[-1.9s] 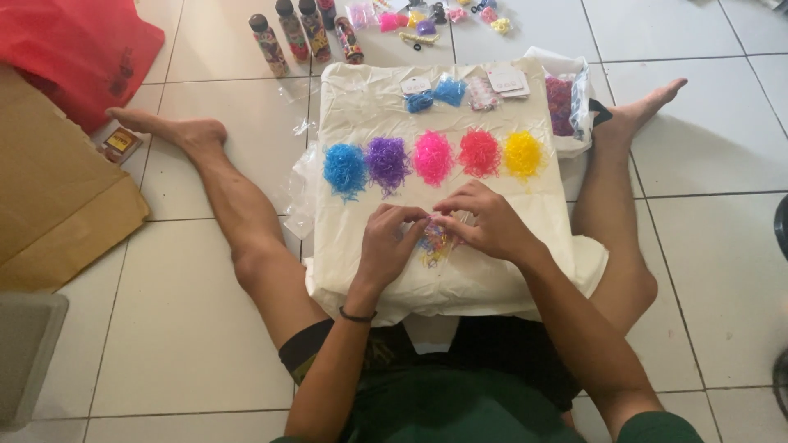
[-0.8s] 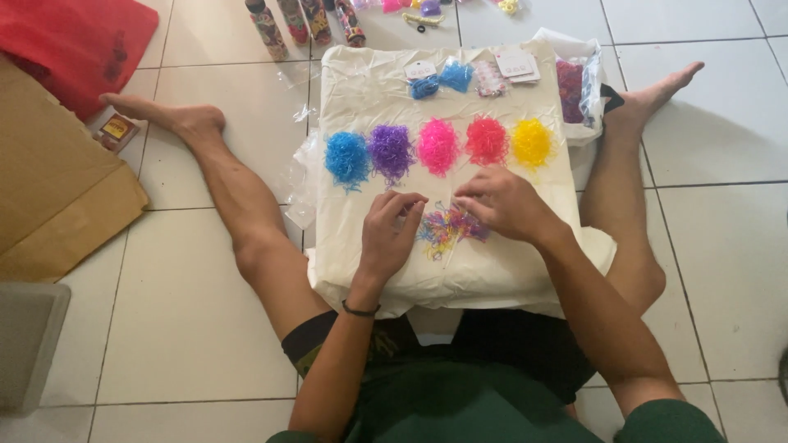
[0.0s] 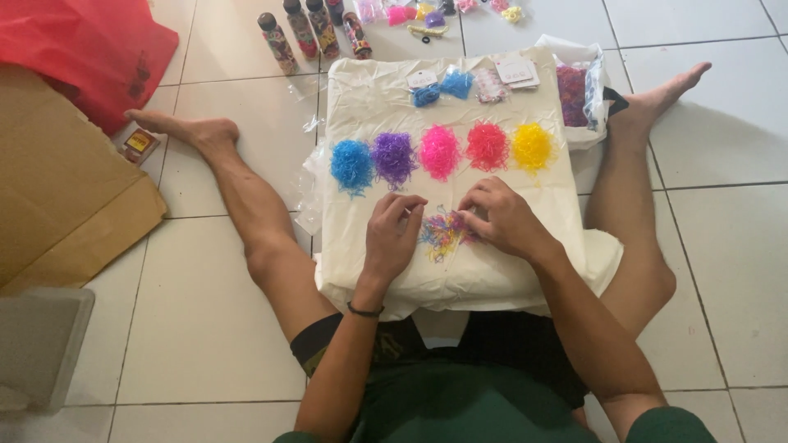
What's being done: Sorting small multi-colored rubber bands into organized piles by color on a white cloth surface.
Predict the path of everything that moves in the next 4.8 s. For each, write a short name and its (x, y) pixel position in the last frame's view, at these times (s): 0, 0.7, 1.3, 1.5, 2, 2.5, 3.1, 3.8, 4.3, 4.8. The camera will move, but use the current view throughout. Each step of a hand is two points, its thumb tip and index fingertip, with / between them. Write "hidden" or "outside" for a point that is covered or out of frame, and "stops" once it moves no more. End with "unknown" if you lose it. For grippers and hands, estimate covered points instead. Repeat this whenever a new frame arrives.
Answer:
small pink rubber band: hidden hidden (434, 216) (441, 213) (430, 212) (449, 199) (450, 142) hidden hidden hidden
left hand: (419, 206)/(426, 201) (427, 219)/(428, 216) (427, 213)/(430, 213) (427, 212)/(429, 212) (424, 210)/(425, 209) (429, 218)/(429, 214) (426, 217)/(428, 215) (424, 215)/(427, 211) (399, 203)/(399, 190) (415, 240)/(416, 233)
right hand: (461, 216)/(462, 214) (458, 209)/(456, 185) (442, 219)/(439, 214) (445, 217)/(446, 211) (438, 217)/(435, 213) (455, 204)/(456, 205) (453, 144)/(451, 140) (470, 114)/(469, 104) (470, 206)/(469, 194) (471, 214)/(471, 209)

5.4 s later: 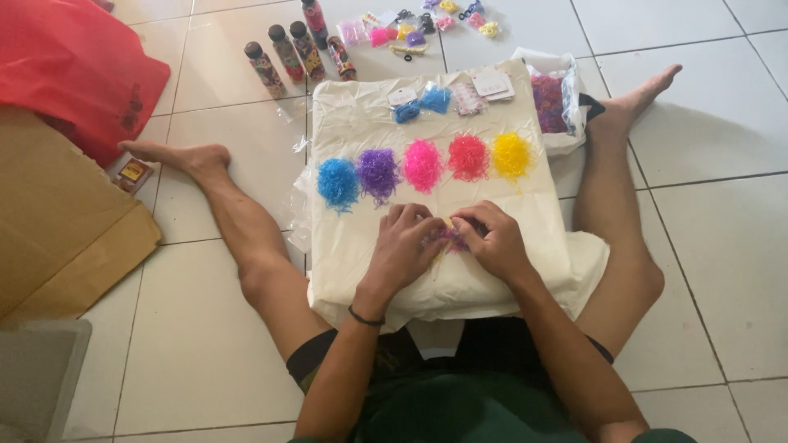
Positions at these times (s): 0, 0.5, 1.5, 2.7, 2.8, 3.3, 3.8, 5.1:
mixed-color rubber band pile: (449, 237) (442, 241) (454, 236) (442, 243) (442, 240) (440, 243) (434, 243) (426, 244)
left hand: (446, 241)/(444, 229) (429, 233)/(431, 223) (441, 248)/(447, 227) (431, 241)/(429, 236) (430, 240)/(428, 236) (427, 238)/(427, 233) (427, 238)/(426, 231) (408, 221)/(410, 217)
right hand: (455, 223)/(455, 218) (457, 223)/(454, 221) (452, 242)/(451, 227) (447, 245)/(449, 228) (447, 245)/(448, 229) (434, 240)/(437, 234) (443, 234)/(440, 231) (434, 233)/(430, 229)

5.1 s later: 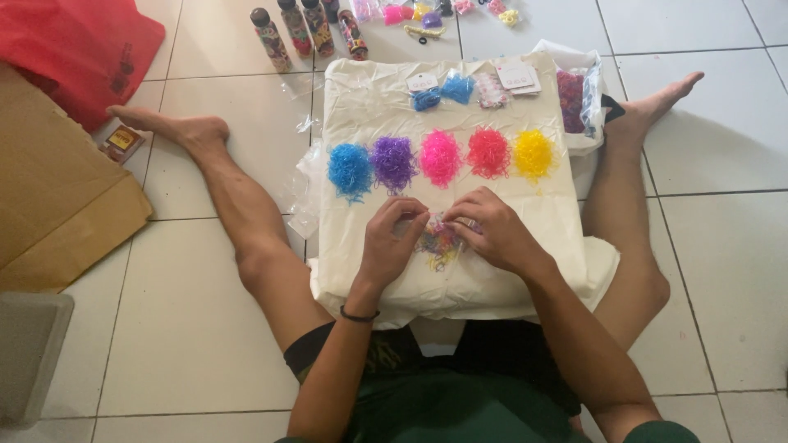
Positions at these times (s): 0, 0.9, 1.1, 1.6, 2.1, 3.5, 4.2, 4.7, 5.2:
mixed-color rubber band pile: (443, 240) (443, 242) (443, 242) (454, 241) (454, 241) (471, 240) (457, 240) (469, 236) (483, 238)
small pink rubber band: hidden (438, 218) (437, 219) (444, 191) (454, 143) hidden hidden hidden hidden
left hand: (426, 215)/(427, 210) (438, 225)/(436, 220) (435, 223)/(435, 217) (431, 215)/(430, 207) (426, 216)/(429, 206) (460, 242)/(458, 235) (454, 230)/(453, 224) (457, 237)/(461, 233) (467, 237)/(464, 232)
right hand: (450, 229)/(446, 224) (446, 226)/(440, 218) (445, 223)/(441, 218) (449, 196)/(449, 191) (458, 154)/(454, 146) (465, 243)/(473, 239) (470, 238)/(472, 233) (478, 227)/(478, 224) (472, 242)/(471, 229)

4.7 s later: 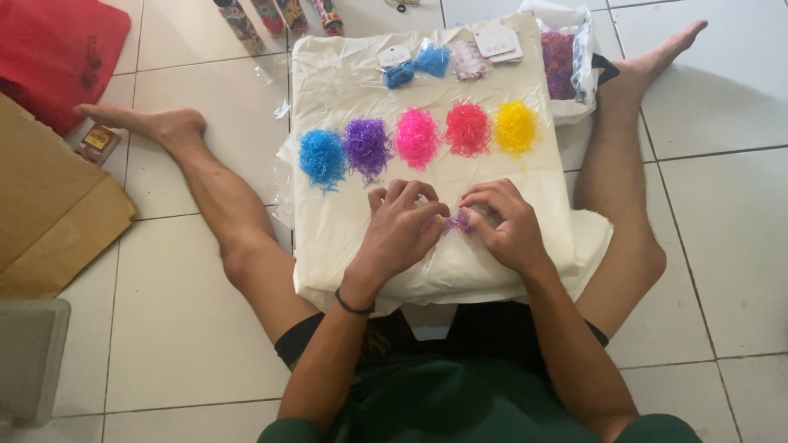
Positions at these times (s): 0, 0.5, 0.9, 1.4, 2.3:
right hand: (462, 212)/(463, 209) (456, 228)/(455, 214) (458, 226)/(461, 225) (456, 234)/(457, 220) (467, 225)/(465, 221)

